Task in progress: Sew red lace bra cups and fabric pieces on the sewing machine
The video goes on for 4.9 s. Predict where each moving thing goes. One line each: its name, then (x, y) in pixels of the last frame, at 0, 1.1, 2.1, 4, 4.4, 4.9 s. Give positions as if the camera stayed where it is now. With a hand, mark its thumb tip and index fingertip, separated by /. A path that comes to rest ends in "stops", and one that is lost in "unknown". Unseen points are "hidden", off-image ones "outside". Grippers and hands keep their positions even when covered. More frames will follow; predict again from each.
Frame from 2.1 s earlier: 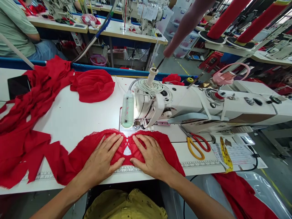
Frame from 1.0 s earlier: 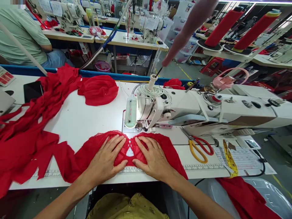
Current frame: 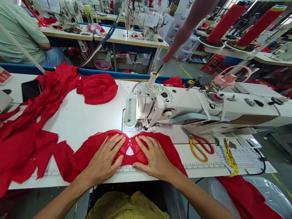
left hand: (120, 155)/(127, 138) (119, 170)/(126, 139) unknown
right hand: (133, 165)/(136, 138) (141, 172)/(136, 139) (142, 174)/(136, 138) (152, 139)/(145, 131) (137, 152)/(134, 142) (132, 153)/(135, 135)

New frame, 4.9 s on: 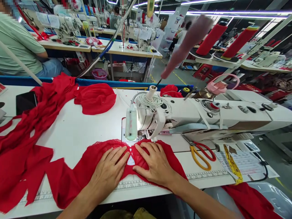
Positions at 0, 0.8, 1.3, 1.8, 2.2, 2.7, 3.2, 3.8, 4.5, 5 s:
left hand: (121, 163)/(130, 153) (122, 161)/(130, 152) (122, 162)/(129, 153) (123, 149)/(125, 149) (126, 161)/(132, 155) (126, 160)/(132, 153) (126, 161)/(133, 155) (126, 162)/(129, 155) (125, 162)/(132, 154) (125, 163)/(131, 153)
right hand: (133, 166)/(135, 146) (134, 165)/(137, 147) (134, 167)/(135, 147) (152, 151)/(144, 146) (135, 156)/(131, 155) (135, 145)/(136, 150) (136, 146)/(135, 149) (133, 160)/(131, 150) stops

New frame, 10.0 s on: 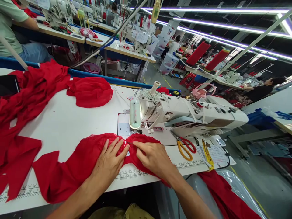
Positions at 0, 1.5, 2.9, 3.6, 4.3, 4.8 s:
left hand: (122, 154)/(129, 146) (121, 153)/(122, 138) (123, 160)/(122, 138) stops
right hand: (139, 149)/(133, 145) (129, 157)/(132, 139) (138, 168)/(133, 142) (138, 168)/(133, 142) stops

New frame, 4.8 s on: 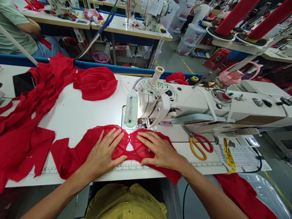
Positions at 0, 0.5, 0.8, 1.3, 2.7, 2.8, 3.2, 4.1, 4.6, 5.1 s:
pink-handled awl: (143, 151) (143, 151) (143, 151) hidden (188, 73) (180, 65) (187, 13) (188, 15) stops
left hand: (125, 154)/(125, 133) (125, 154)/(125, 132) (125, 154)/(125, 132) (125, 154)/(125, 133) (123, 153)/(124, 133) (123, 153)/(123, 133) (124, 153)/(124, 133) (124, 155)/(124, 134) (123, 155)/(124, 134) (117, 164)/(124, 134)
right hand: (140, 165)/(136, 137) (140, 165)/(135, 136) (140, 166)/(135, 137) (141, 166)/(135, 136) (209, 72)/(189, 74) (212, 55)/(188, 66) (184, 11)/(164, 55) (134, 162)/(132, 138) (135, 162)/(132, 138) (142, 167)/(133, 140)

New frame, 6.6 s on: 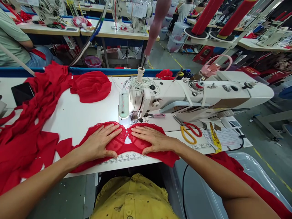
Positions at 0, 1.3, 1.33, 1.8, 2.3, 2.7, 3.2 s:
red lace bra: (128, 144) (127, 143) (127, 143) (127, 144) (127, 142) (115, 157) (106, 160)
left hand: (118, 157)/(122, 129) (118, 156)/(121, 129) (118, 155)/(121, 129) (118, 155)/(122, 130) (125, 144)/(125, 122) (111, 135)/(121, 138) (97, 146)/(108, 142)

